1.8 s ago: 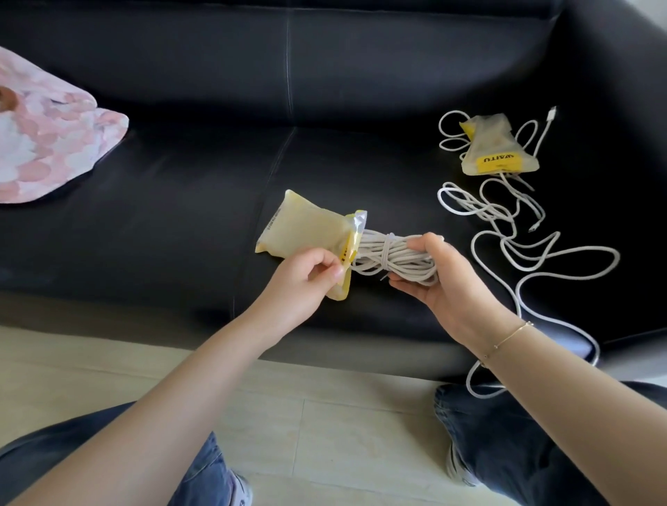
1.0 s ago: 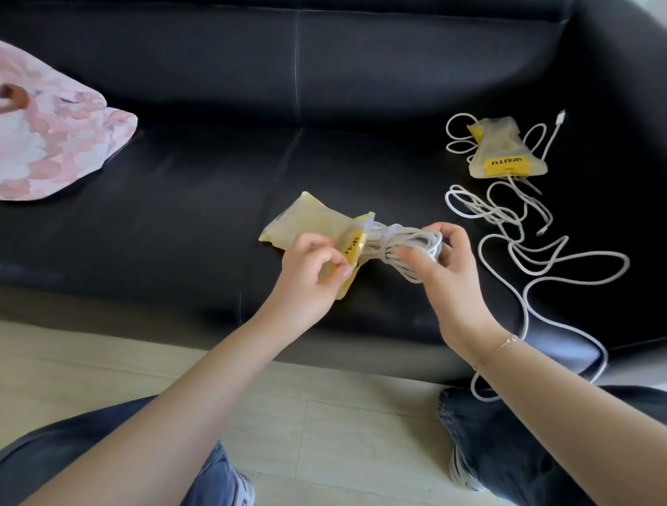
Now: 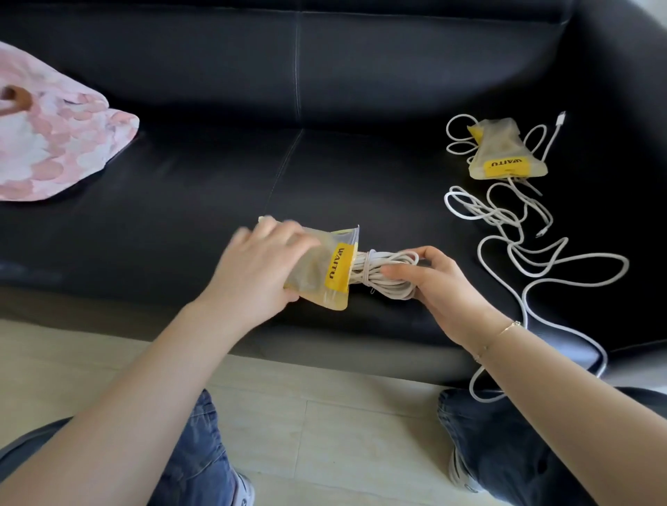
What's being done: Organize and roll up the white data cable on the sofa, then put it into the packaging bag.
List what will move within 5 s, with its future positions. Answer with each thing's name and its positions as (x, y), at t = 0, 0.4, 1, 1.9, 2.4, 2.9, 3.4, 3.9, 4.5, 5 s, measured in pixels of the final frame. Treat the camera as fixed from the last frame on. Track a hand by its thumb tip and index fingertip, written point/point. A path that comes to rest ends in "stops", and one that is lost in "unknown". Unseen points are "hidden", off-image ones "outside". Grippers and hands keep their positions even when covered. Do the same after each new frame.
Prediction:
coiled white data cable: (370, 270) (358, 258) (343, 263) (323, 278) (320, 288) (305, 313) (327, 285) (323, 282) (319, 285) (337, 281)
translucent yellow-label packaging bag: (311, 263) (308, 267) (313, 272) (312, 276) (299, 279) (316, 293) (326, 263) (326, 264) (324, 267) (334, 266)
left hand: (305, 293)/(322, 240) (321, 314)/(321, 236) (337, 303)/(321, 261) (342, 310)/(323, 242) (343, 307)/(318, 248) (362, 278)/(334, 269) (351, 238)/(349, 234) (341, 231)/(338, 234) (335, 228)/(337, 235) (331, 224)/(336, 230)
right hand: (380, 271)/(392, 259) (362, 273)/(371, 244) (344, 266)/(344, 245) (366, 232)/(340, 255) (332, 277)/(332, 275) (354, 236)/(346, 245) (364, 210)/(355, 215) (353, 234)/(355, 242) (363, 242)/(364, 242) (375, 224)/(376, 232)

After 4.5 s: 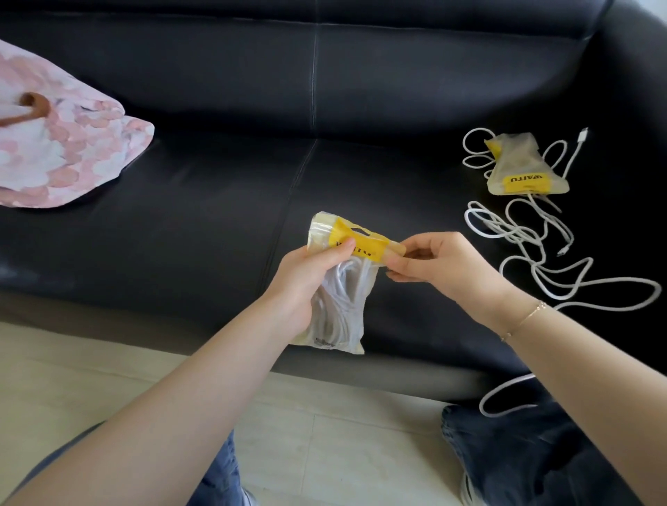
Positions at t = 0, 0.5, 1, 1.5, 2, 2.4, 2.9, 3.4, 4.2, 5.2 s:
coiled white data cable: (338, 303) (356, 302) (370, 300) (361, 300) (361, 308) (359, 311) (355, 313) (350, 316) (351, 321) (347, 315)
translucent yellow-label packaging bag: (343, 284) (354, 287) (364, 286) (359, 287) (359, 298) (358, 301) (352, 303) (348, 303) (348, 309) (345, 298)
left hand: (355, 245)/(355, 251) (352, 241)/(356, 246) (337, 228)/(339, 235) (338, 223)/(337, 234) (357, 245)/(359, 244) (360, 246)/(360, 244) (359, 245)/(363, 244) (343, 238)/(346, 237) (348, 241)/(355, 245) (335, 232)/(333, 250)
right hand: (384, 260)/(384, 259) (396, 242)/(398, 250) (404, 240)/(404, 242) (400, 240)/(400, 243) (382, 251)/(386, 251) (382, 252)/(386, 255) (372, 253)/(377, 257) (367, 252)/(372, 255) (361, 255)/(366, 261) (379, 259)/(382, 265)

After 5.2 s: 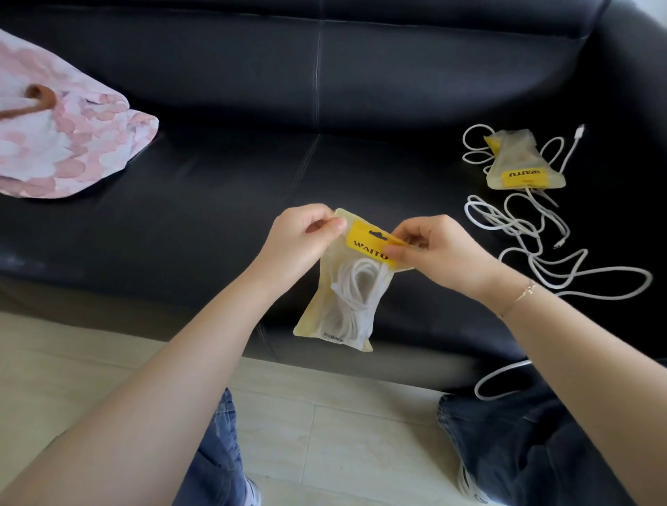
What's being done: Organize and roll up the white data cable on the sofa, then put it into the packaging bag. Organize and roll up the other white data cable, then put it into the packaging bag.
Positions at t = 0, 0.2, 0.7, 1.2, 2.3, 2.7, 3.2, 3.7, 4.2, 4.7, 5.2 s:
coiled white data cable: (353, 297) (354, 303) (359, 293) (370, 266) (365, 237) (361, 205) (378, 164) (368, 166) stops
translucent yellow-label packaging bag: (351, 282) (353, 289) (358, 280) (370, 247) (360, 230) (356, 201) (374, 163) (368, 165) stops
translucent yellow-label packaging bag: (521, 161) (521, 161) (521, 161) (521, 161) (521, 161) (521, 161) (521, 161) (529, 158) (522, 136) (396, 161) (305, 183)
left hand: (340, 221)/(338, 239) (367, 239)/(366, 248) (346, 215)/(359, 239) (384, 234)/(390, 234) (382, 223)/(378, 225) (375, 189)/(356, 199) (378, 154)/(349, 140) (525, 197)/(517, 159) (502, 149)/(496, 156) (373, 200)/(382, 201) (326, 233)/(316, 230)
right hand: (383, 248)/(385, 253) (378, 250)/(382, 255) (398, 233)/(404, 248) (418, 207)/(407, 216) (406, 236)/(401, 246) (435, 203)/(438, 195) (468, 196)/(460, 195) (569, 182)/(562, 184) (553, 191)/(548, 200) (487, 228)/(483, 236) (487, 276)/(486, 276)

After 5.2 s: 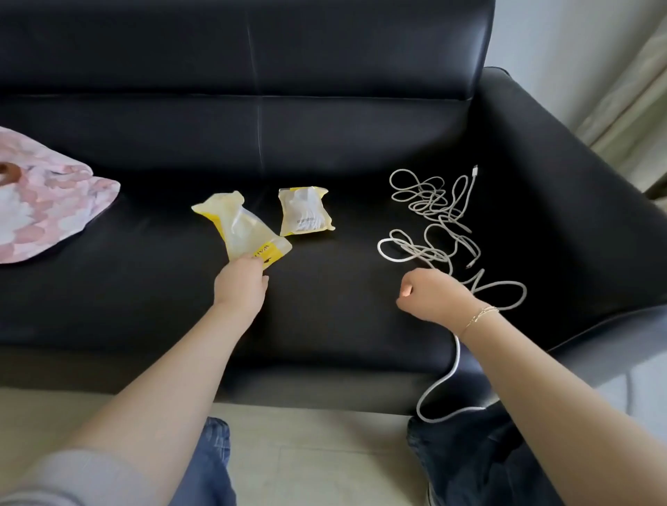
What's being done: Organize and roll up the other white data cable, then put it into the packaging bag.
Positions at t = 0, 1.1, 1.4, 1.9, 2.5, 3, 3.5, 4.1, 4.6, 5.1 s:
long loose white data cable: (443, 259) (414, 289) (364, 284) (376, 262) (372, 280) (352, 279) (368, 300) (389, 305) (361, 293) (381, 282)
left hand: (263, 271)/(255, 270) (377, 278)/(375, 277) (327, 270)/(317, 275) (359, 243)/(364, 229) (376, 229)/(378, 219) (345, 216)/(354, 213) (361, 316)/(351, 307) (312, 242)/(316, 243) (320, 211)/(321, 213) (285, 205)/(293, 194)
right hand: (400, 297)/(402, 296) (458, 256)/(463, 254) (441, 265)/(454, 269) (467, 192)/(465, 193) (441, 194)/(433, 181) (382, 271)/(379, 268) (410, 239)/(399, 248) (443, 265)/(442, 271) (358, 268)/(346, 260) (374, 207)/(371, 240)

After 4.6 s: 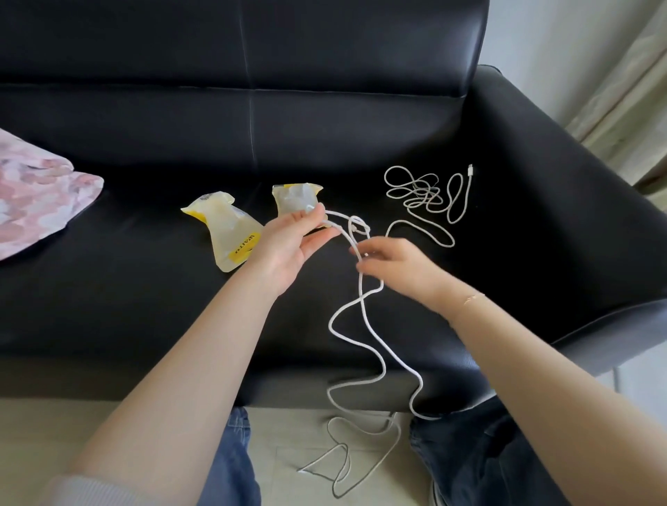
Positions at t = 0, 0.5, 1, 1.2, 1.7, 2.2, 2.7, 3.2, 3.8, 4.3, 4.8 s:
long loose white data cable: (365, 292) (387, 281) (405, 286) (403, 289) (414, 298) (393, 306) (367, 308) (350, 323) (337, 318) (351, 314) (348, 315)
left hand: (322, 209)/(322, 211) (287, 203)/(293, 192) (340, 228)/(329, 252) (324, 231)/(312, 251) (285, 189)/(305, 223) (291, 210)/(301, 222) (298, 236)/(311, 243) (269, 236)/(282, 246) (177, 226)/(191, 216) (264, 259)/(275, 272) (283, 276)/(286, 291)
right hand: (360, 267)/(348, 259) (378, 205)/(376, 239) (421, 201)/(407, 214) (431, 199)/(414, 212) (438, 238)/(423, 224) (353, 249)/(356, 273) (339, 267)/(336, 284) (305, 287)/(305, 308) (301, 289)/(327, 311) (317, 264)/(313, 279) (310, 266)/(316, 283)

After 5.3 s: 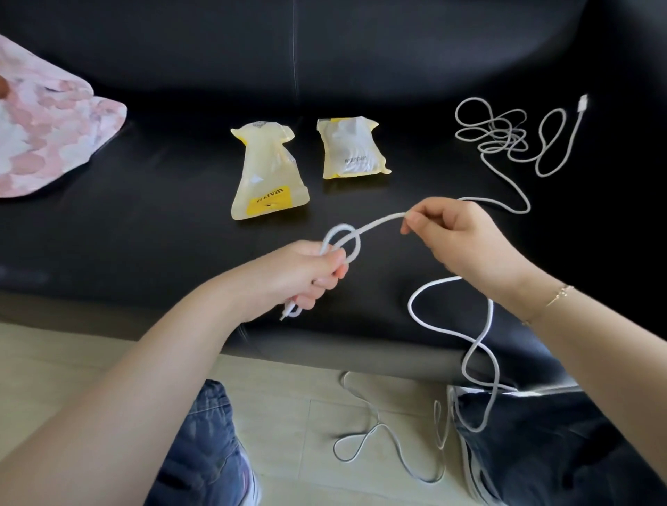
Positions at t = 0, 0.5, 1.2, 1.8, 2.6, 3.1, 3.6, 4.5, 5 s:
long loose white data cable: (432, 284) (426, 286) (417, 316) (423, 320) (424, 294) (426, 292) (429, 292) (421, 317) (419, 320)
left hand: (344, 250)/(343, 276) (330, 208)/(332, 221) (338, 224)/(345, 237) (290, 203)/(298, 210) (346, 235)/(358, 248) (332, 224)/(334, 237) (382, 276)/(357, 292) (349, 219)/(361, 230) (341, 226)/(349, 241)
right hand: (407, 213)/(406, 237) (399, 226)/(395, 245) (364, 269)/(362, 289) (375, 274)/(408, 304) (396, 242)/(391, 259) (403, 246)/(419, 270) (406, 220)/(404, 230) (370, 271)/(372, 291) (368, 274)/(369, 289)

